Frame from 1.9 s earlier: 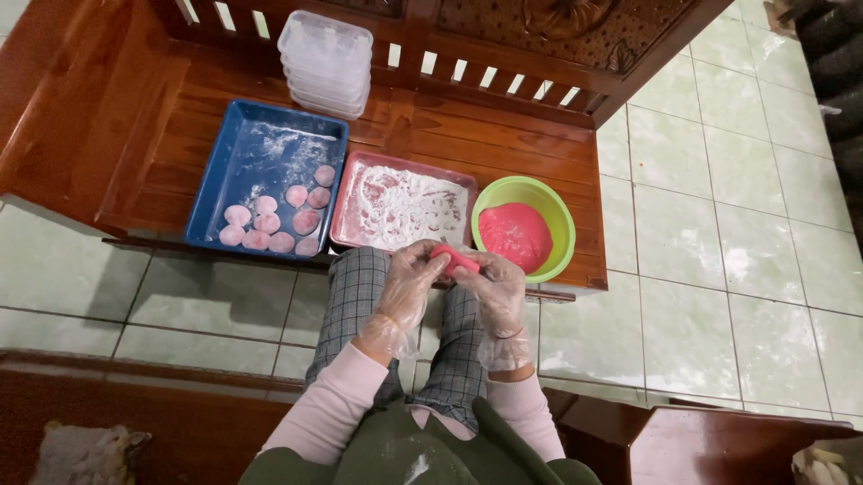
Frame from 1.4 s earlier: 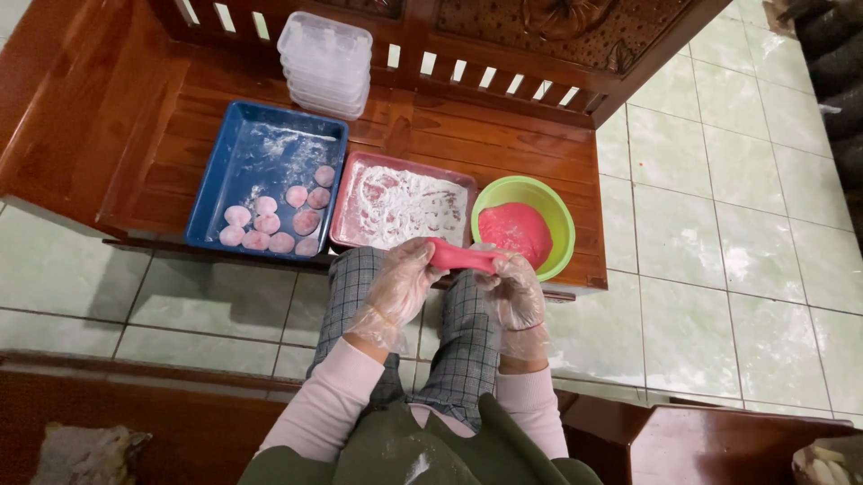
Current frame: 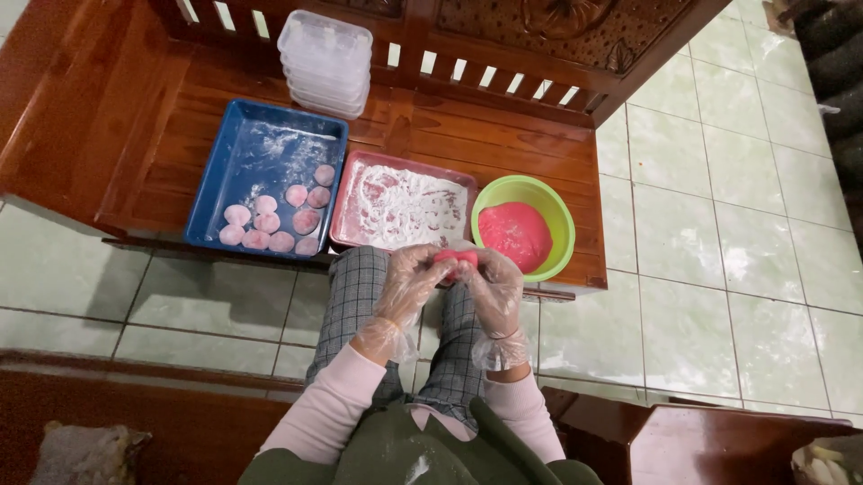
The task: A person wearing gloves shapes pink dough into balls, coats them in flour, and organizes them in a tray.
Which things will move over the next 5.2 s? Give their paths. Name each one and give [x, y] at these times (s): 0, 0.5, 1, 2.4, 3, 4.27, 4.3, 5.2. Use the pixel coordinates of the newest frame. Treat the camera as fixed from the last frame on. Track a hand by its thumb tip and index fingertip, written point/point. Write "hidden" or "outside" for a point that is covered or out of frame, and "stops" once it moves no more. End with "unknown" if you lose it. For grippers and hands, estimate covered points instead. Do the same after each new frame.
small piece of pink dough: [456, 257] [465, 256] [472, 244] [461, 253] [455, 259] [455, 251] [455, 251] [461, 261]
left hand: [461, 256]/[457, 260] [439, 247]/[440, 250] [451, 249]/[453, 247] [464, 254]/[465, 236] [445, 252]/[448, 251] [464, 263]/[454, 244] [466, 265]/[454, 244] [441, 252]/[444, 251]
right hand: [456, 256]/[456, 254] [497, 250]/[510, 266] [489, 245]/[492, 242] [450, 262]/[481, 237] [467, 258]/[474, 249] [446, 255]/[474, 224] [446, 255]/[474, 223] [490, 248]/[489, 257]

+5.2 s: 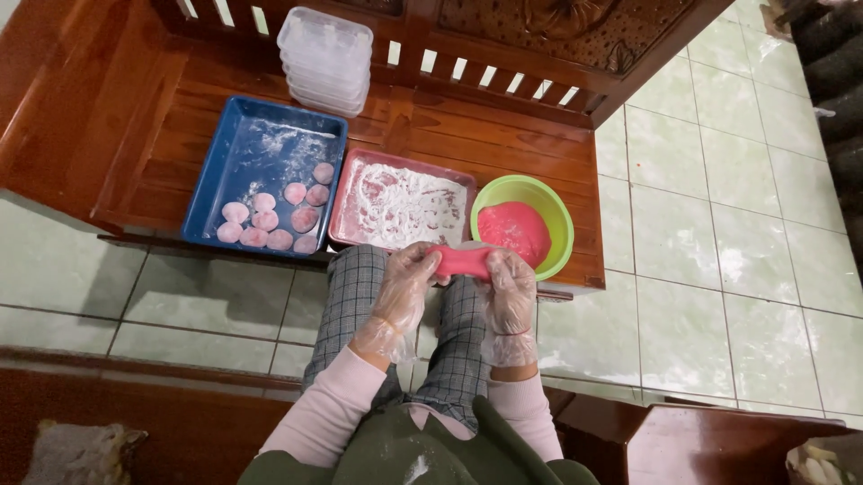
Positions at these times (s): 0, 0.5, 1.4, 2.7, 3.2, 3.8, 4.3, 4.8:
small piece of pink dough: [462, 261] [467, 257] [442, 250] [460, 258] [464, 243] [454, 264] [457, 267] [462, 260]
left hand: [442, 252]/[445, 251] [442, 255]/[439, 251] [442, 250]/[443, 239] [431, 247]/[433, 245] [454, 253]/[455, 241] [465, 261]/[459, 247] [454, 262]/[453, 257] [435, 249]/[436, 244]
right hand: [491, 249]/[490, 258] [499, 247]/[499, 258] [452, 260]/[471, 236] [502, 253]/[505, 255] [480, 254]/[484, 236] [433, 280]/[469, 228] [483, 257]/[481, 266] [500, 254]/[503, 258]

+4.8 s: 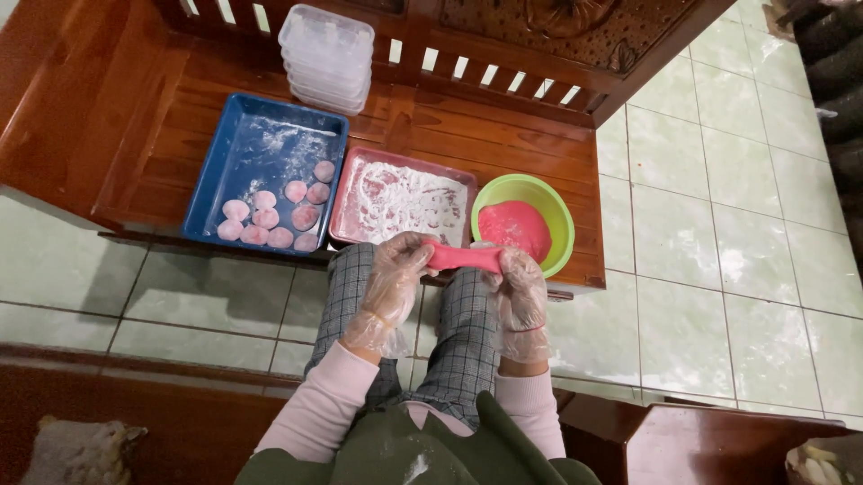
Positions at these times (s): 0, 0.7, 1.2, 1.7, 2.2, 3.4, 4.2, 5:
left hand: [435, 246]/[437, 241] [467, 259]/[457, 239] [460, 265]/[452, 231] [464, 261]/[462, 247] [444, 256]/[446, 252] [458, 260]/[454, 248] [470, 270]/[461, 239] [428, 244]/[435, 249]
right hand: [501, 252]/[504, 256] [447, 253]/[475, 224] [463, 255]/[466, 241] [450, 265]/[461, 237] [478, 258]/[479, 253] [461, 254]/[470, 241] [444, 258]/[454, 246] [497, 255]/[501, 253]

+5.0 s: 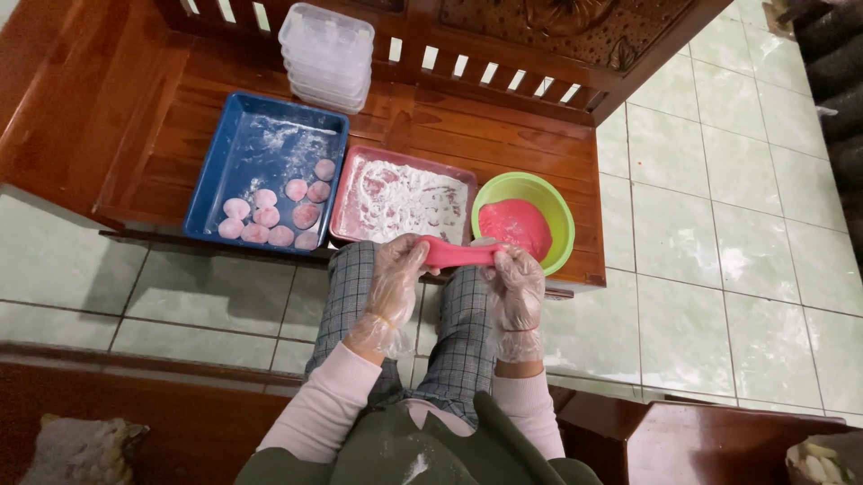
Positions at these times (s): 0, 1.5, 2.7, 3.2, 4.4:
left hand: [429, 242]/[435, 246] [451, 252]/[451, 252] [442, 249]/[442, 243] [462, 254]/[454, 245] [427, 241]/[436, 242]
right hand: [497, 252]/[501, 251] [441, 260]/[443, 242] [478, 243]/[473, 239] [439, 256]/[478, 230] [488, 252]/[495, 254]

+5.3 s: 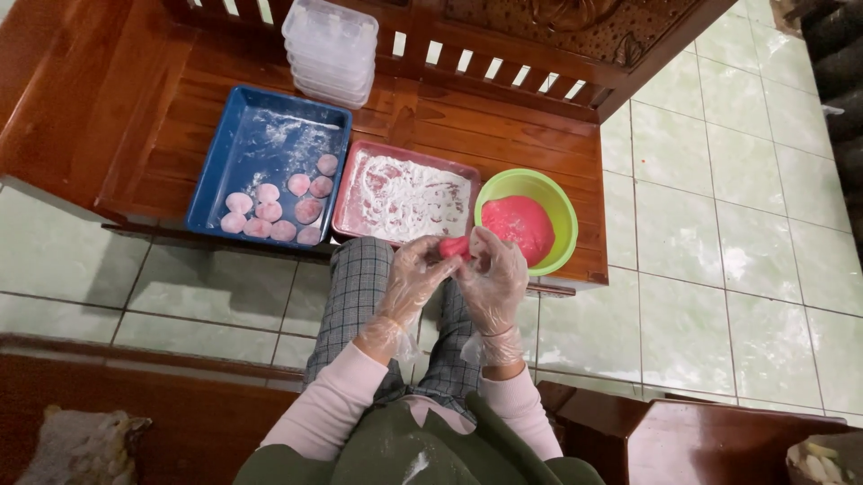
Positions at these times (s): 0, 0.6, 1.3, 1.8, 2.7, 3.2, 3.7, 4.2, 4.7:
small piece of pink dough: [454, 247] [459, 254] [460, 250] [460, 241] [460, 250] [461, 253] [462, 247] [439, 237] [445, 251]
left hand: [468, 261]/[456, 245] [454, 248]/[454, 251] [430, 239]/[436, 244] [461, 251]/[456, 243] [465, 261]/[460, 237] [440, 241]/[444, 245] [432, 239]/[439, 241] stops
right hand: [449, 253]/[480, 230] [467, 244]/[467, 248] [495, 245]/[492, 244] [455, 249]/[468, 235] [457, 255]/[458, 237] [488, 247]/[486, 246] [496, 243]/[499, 246] [439, 254]/[426, 244] [455, 248]/[454, 243]

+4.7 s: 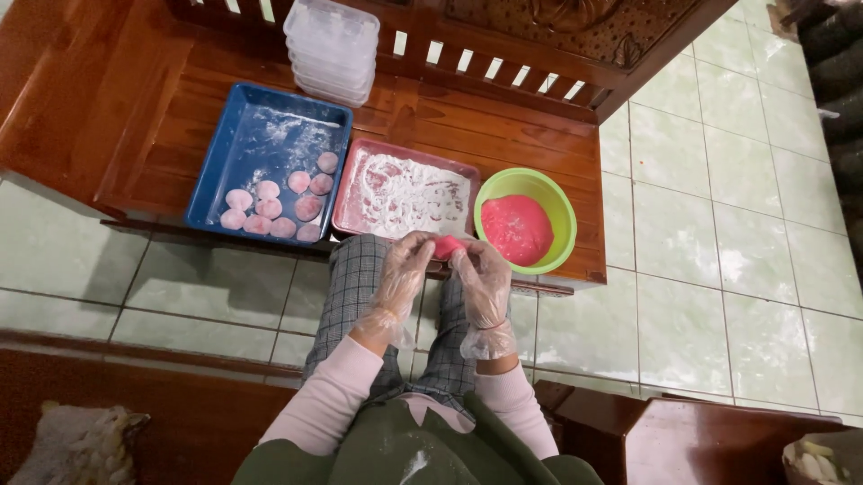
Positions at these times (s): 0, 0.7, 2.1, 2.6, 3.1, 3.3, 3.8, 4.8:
small piece of pink dough: [446, 248] [441, 251] [421, 241] [437, 241] [435, 238] [432, 238] [441, 238] hidden
left hand: [439, 240]/[443, 234] [445, 242]/[450, 239] [436, 232]/[442, 232] [441, 226]/[448, 204] [436, 214]/[443, 220] [446, 225]/[448, 208] [393, 198]/[464, 198] [370, 182]/[423, 171]
right hand: [456, 244]/[455, 240] [444, 250]/[454, 238] [462, 245]/[500, 215] [468, 243]/[492, 219] [472, 239]/[492, 218] [469, 240]/[491, 219] [503, 239]/[502, 201] [493, 195]/[459, 162]

